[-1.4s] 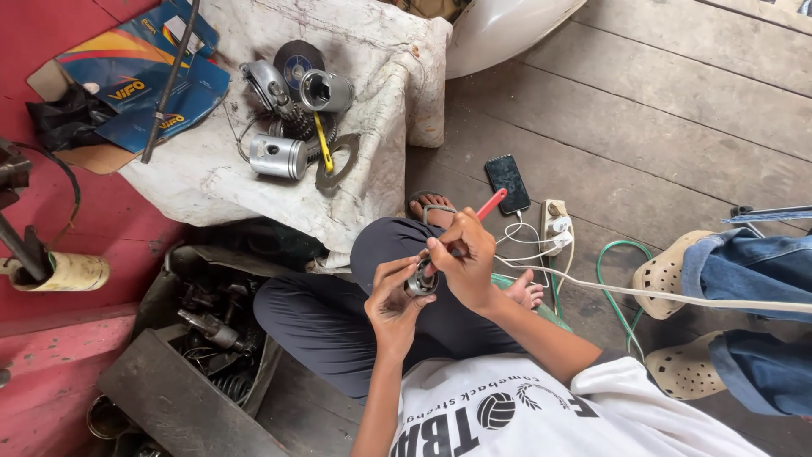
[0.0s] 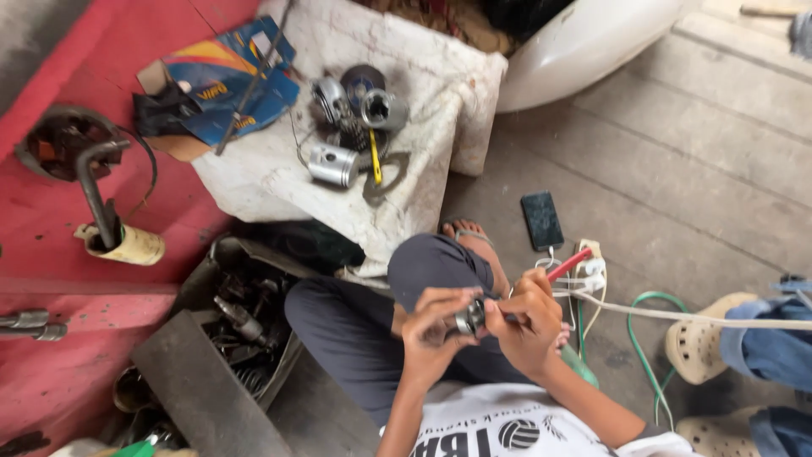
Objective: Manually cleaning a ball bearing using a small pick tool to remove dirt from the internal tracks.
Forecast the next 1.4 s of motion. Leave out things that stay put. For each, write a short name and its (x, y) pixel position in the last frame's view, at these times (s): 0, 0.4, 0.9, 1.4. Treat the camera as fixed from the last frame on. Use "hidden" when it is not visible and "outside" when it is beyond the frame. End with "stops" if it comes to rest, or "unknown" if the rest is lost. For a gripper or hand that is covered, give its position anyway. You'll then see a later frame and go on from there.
red-handled pick tool: (548, 278) (537, 269) (533, 265) (530, 274)

